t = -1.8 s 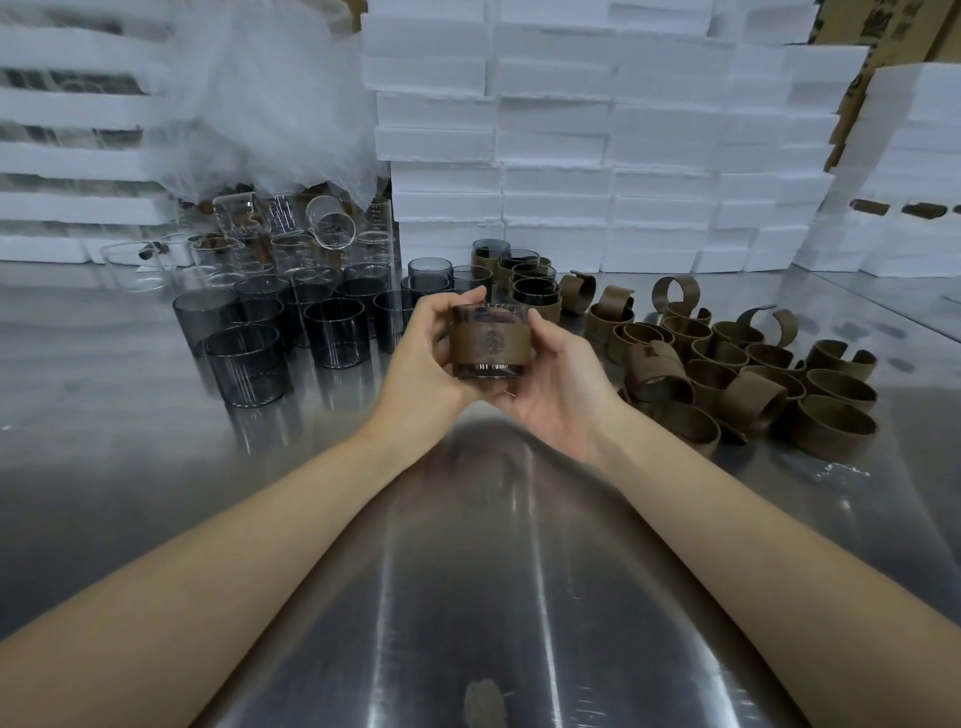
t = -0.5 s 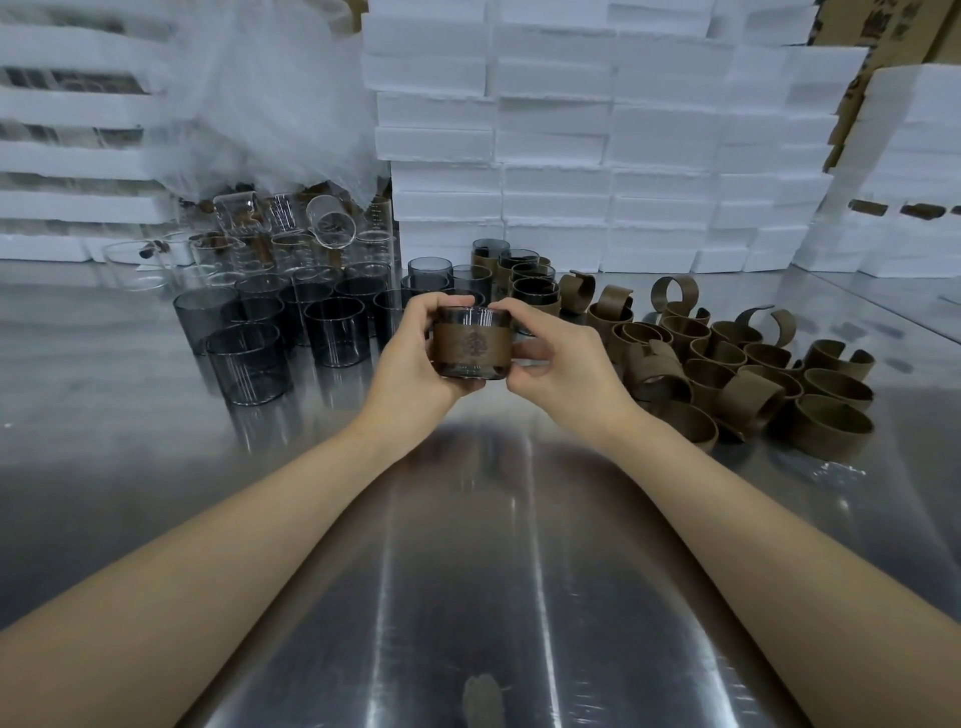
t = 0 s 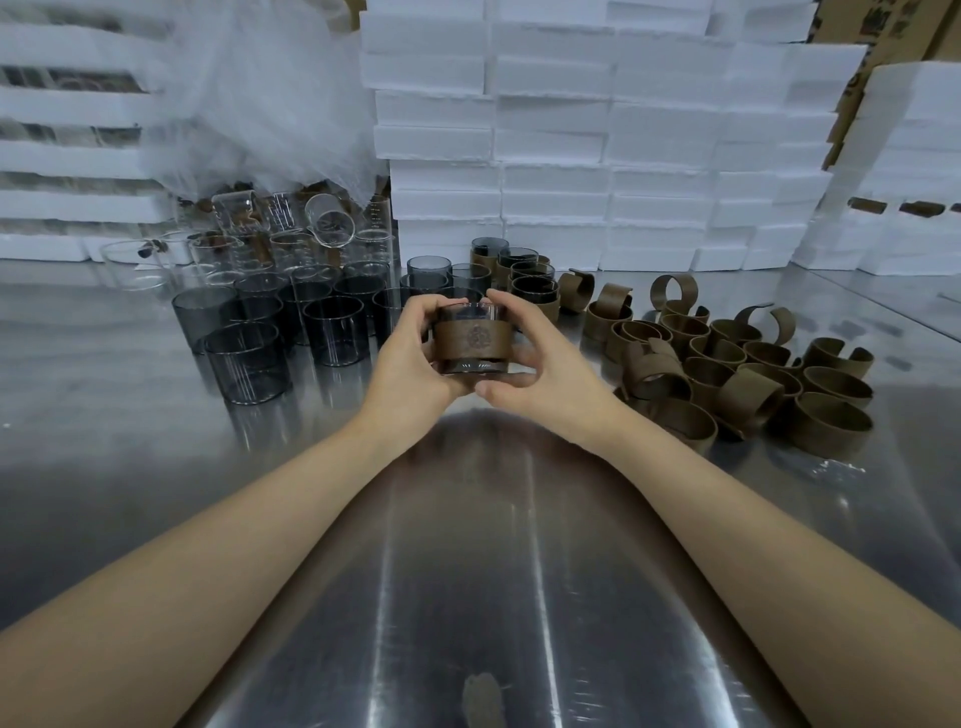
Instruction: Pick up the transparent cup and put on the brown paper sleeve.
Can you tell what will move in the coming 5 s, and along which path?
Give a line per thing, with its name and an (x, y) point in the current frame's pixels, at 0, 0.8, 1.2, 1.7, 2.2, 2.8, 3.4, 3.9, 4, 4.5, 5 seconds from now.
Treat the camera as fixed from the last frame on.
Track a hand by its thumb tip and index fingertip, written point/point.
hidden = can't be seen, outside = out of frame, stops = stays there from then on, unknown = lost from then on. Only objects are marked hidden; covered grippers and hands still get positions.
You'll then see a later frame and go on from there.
smoky glass cup with brown sleeve: (473, 338) (541, 339) (554, 332) (570, 319) stops
smoky transparent glass cup: (393, 315) (393, 315) (405, 321) (410, 334) (481, 360) (495, 355) (503, 353) (499, 358) (496, 359) (478, 374) (477, 373)
left hand: (491, 383)/(463, 307) (435, 363)/(442, 316) (427, 368)/(428, 321) (433, 353)/(429, 314) (482, 358)/(473, 354) (498, 360)/(496, 335) (495, 371)/(500, 318) (474, 338)/(485, 324) (475, 336)/(484, 328) (490, 338)/(482, 330) (506, 366)/(487, 326)
right hand: (482, 385)/(483, 298) (525, 348)/(523, 311) (537, 363)/(536, 322) (535, 374)/(552, 324) (488, 399)/(489, 332) (470, 394)/(502, 338) (478, 404)/(493, 325) (482, 407)/(484, 323) (480, 408)/(482, 325) (468, 413)/(459, 332) (473, 416)/(455, 319)

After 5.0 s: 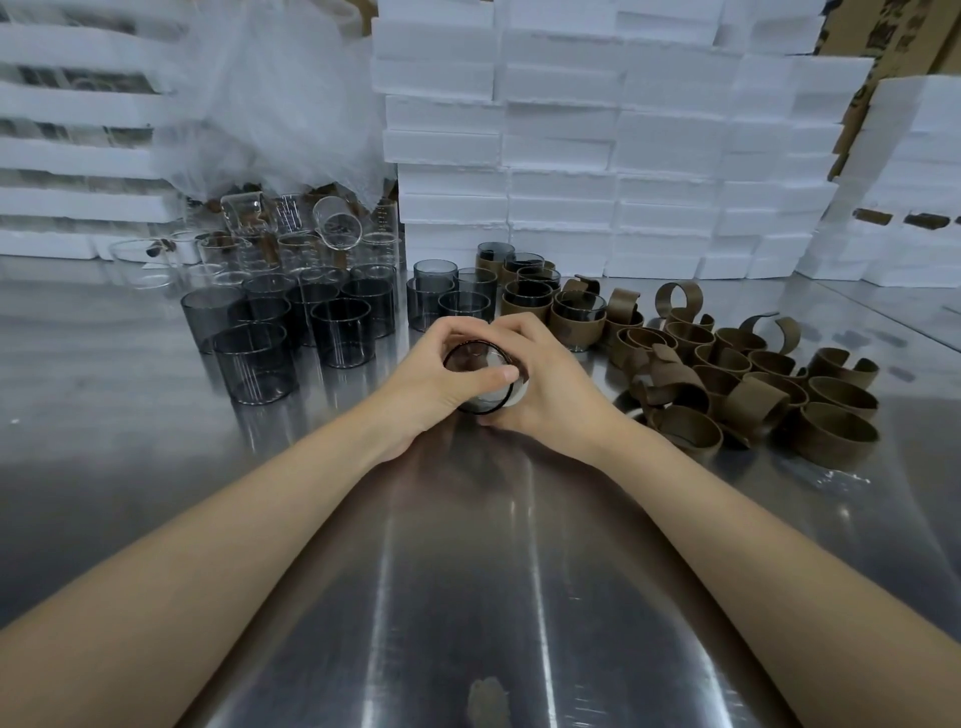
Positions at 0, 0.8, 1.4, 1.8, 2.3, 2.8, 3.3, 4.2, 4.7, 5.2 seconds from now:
smoky transparent glass cup: (485, 377) (495, 369) (508, 363) (511, 352) (503, 356) (507, 362) (490, 367) (482, 369) (492, 360) (507, 351)
left hand: (512, 371)/(494, 331) (509, 407)/(502, 334) (486, 371)/(511, 340) (509, 328)/(509, 329) (525, 361)/(515, 314) (547, 382)/(513, 287) (532, 355)/(506, 324) (518, 349)/(506, 326) (467, 317)/(496, 316) (529, 373)/(513, 298)
right hand: (478, 420)/(462, 323) (482, 423)/(477, 334) (495, 420)/(490, 335) (505, 330)/(486, 336) (520, 307)/(478, 385) (511, 314)/(501, 379) (501, 318)/(483, 393) (489, 330)/(473, 388) (503, 319)/(471, 381) (519, 309)/(484, 369)

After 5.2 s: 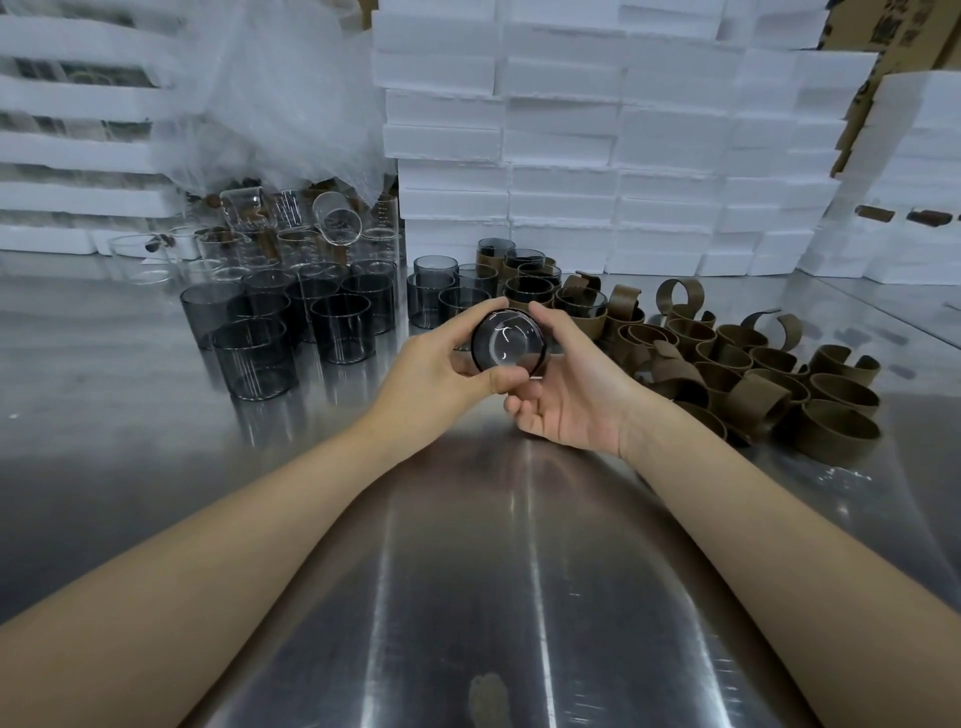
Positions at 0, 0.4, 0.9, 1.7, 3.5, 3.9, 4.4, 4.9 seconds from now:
smoky transparent glass cup: (508, 347) (494, 352) (499, 359) (491, 352) (511, 361) (489, 357) (500, 351) (483, 352)
left hand: (530, 369)/(514, 293) (476, 315)/(498, 297) (526, 362)/(508, 305) (514, 346)/(488, 327) (534, 360)/(513, 292) (462, 296)/(497, 311) (544, 386)/(469, 310) (507, 354)/(463, 306)
right hand: (521, 305)/(484, 365) (513, 307)/(478, 370) (505, 318)/(473, 337) (516, 321)/(497, 314) (492, 369)/(507, 324) (484, 409)/(497, 351) (514, 378)/(496, 320) (530, 382)/(509, 378)

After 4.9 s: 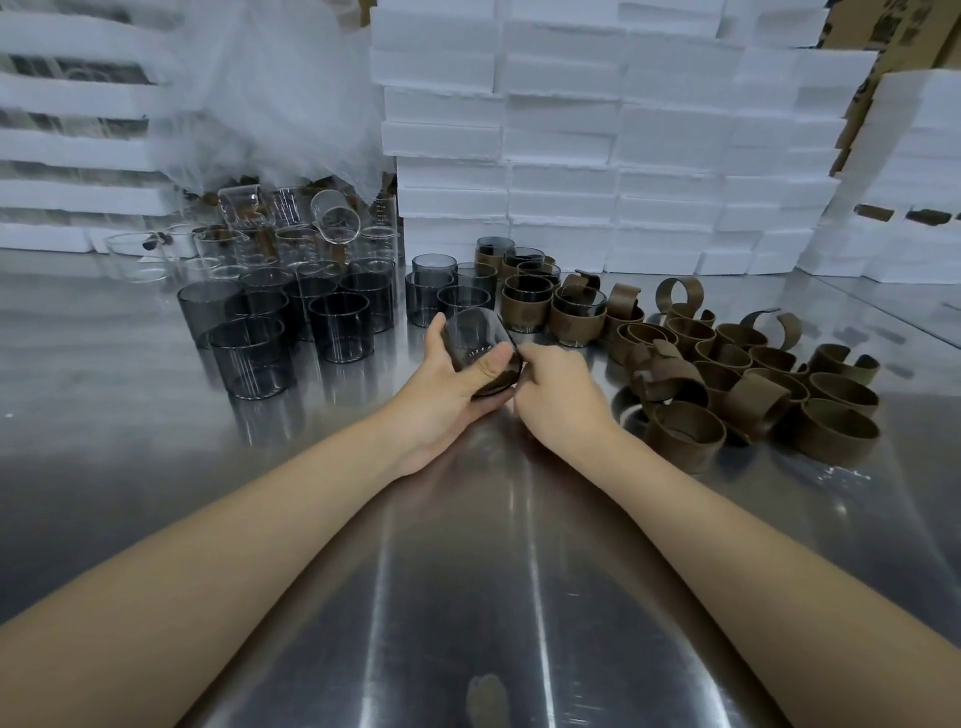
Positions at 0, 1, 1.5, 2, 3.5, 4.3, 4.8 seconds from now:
smoky transparent glass cup: (482, 351) (488, 360) (499, 361) (499, 363) (500, 353) (505, 352) (514, 348)
brown paper sleeve: (643, 339) (621, 327) (543, 290) (517, 323) (502, 350) (505, 349) (510, 347)
left hand: (506, 353)/(462, 305) (489, 323)/(493, 312) (492, 338)/(504, 319) (495, 307)/(520, 325) (505, 368)/(528, 324) (494, 367)/(511, 321) (512, 358)/(506, 320)
right hand: (529, 381)/(508, 377) (609, 341)/(597, 322) (552, 312)/(546, 310) (510, 328)/(526, 325) (521, 318)/(510, 302) (521, 315)/(507, 308) (526, 328)/(500, 328)

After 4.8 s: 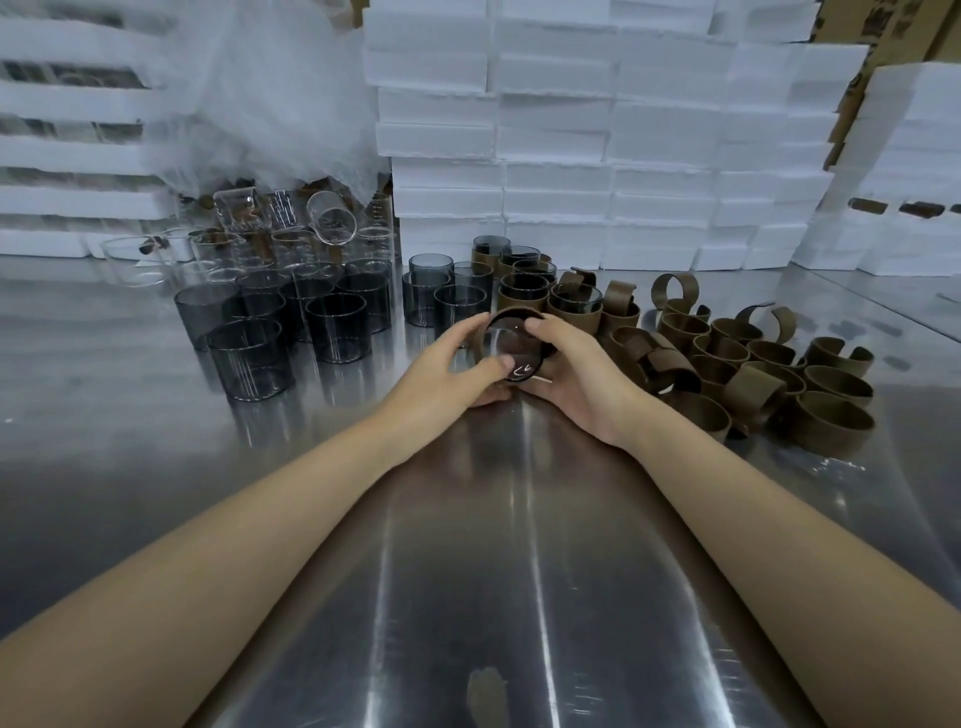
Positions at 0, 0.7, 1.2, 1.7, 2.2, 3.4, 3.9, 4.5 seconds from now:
smoky transparent glass cup: (510, 345) (503, 332) (502, 321) (512, 320) (513, 335) (499, 346) (492, 336) (489, 340)
brown paper sleeve: (506, 344) (503, 345) (502, 339) (512, 332) (512, 314) (499, 347) (493, 337) (488, 343)
left hand: (509, 355)/(502, 318) (480, 299)/(502, 333) (468, 286)/(497, 321) (478, 326)/(485, 307) (508, 358)/(487, 303) (499, 388)/(484, 318) (493, 374)/(474, 307) (489, 379)/(474, 320)
right hand: (522, 325)/(496, 326) (532, 290)/(496, 306) (537, 285)/(497, 291) (538, 309)/(508, 304) (545, 338)/(523, 298) (530, 328)/(492, 299) (525, 337)/(496, 299) (501, 326)/(491, 295)

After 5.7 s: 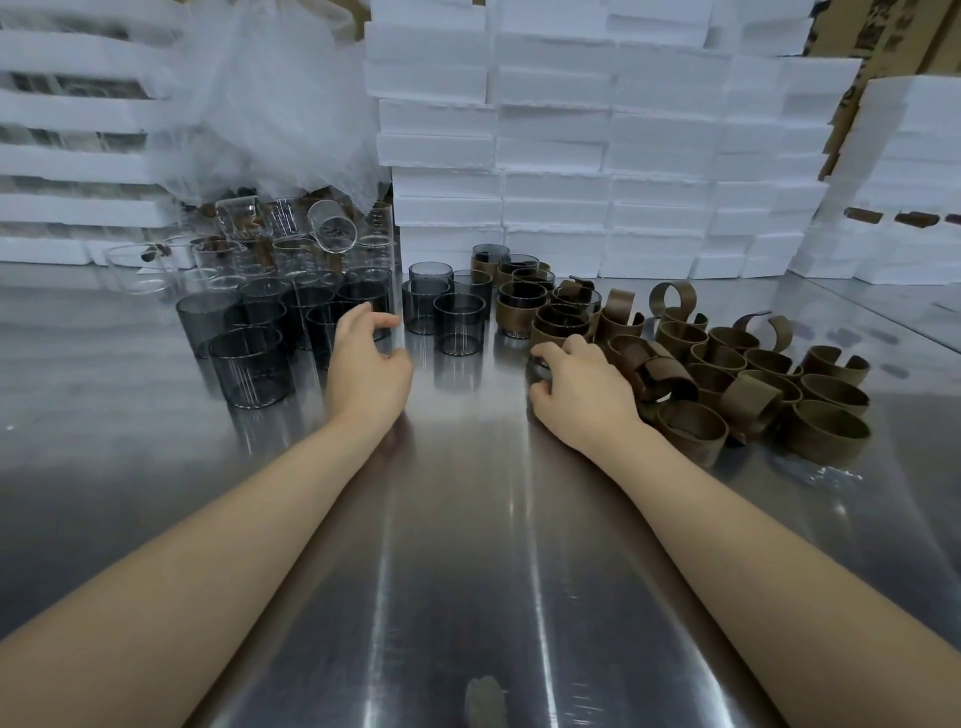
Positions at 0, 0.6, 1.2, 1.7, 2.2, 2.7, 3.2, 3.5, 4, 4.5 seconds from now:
smoky transparent glass cup: (559, 333) (562, 313) stops
smoky transparent glass cup: (336, 336) (378, 343) (515, 357) (514, 352) (490, 377) (486, 375) (507, 352) (510, 353) (499, 362) (510, 353)
left hand: (393, 351)/(400, 321) (406, 336)/(408, 315) (502, 366)/(499, 331) (488, 355)/(503, 331) (495, 333)/(489, 342) (516, 376)/(497, 336) (508, 373)/(497, 330) (490, 360)/(521, 345) (468, 335)/(507, 352) (549, 389)/(486, 281)
right hand: (540, 373)/(536, 339) (546, 375)/(543, 363) (480, 399)/(506, 334) (482, 404)/(504, 326) (482, 423)/(469, 339) (473, 428)/(455, 339) (479, 409)/(487, 333) (480, 410)/(488, 338) (482, 421)/(482, 336) (514, 309)/(473, 325)

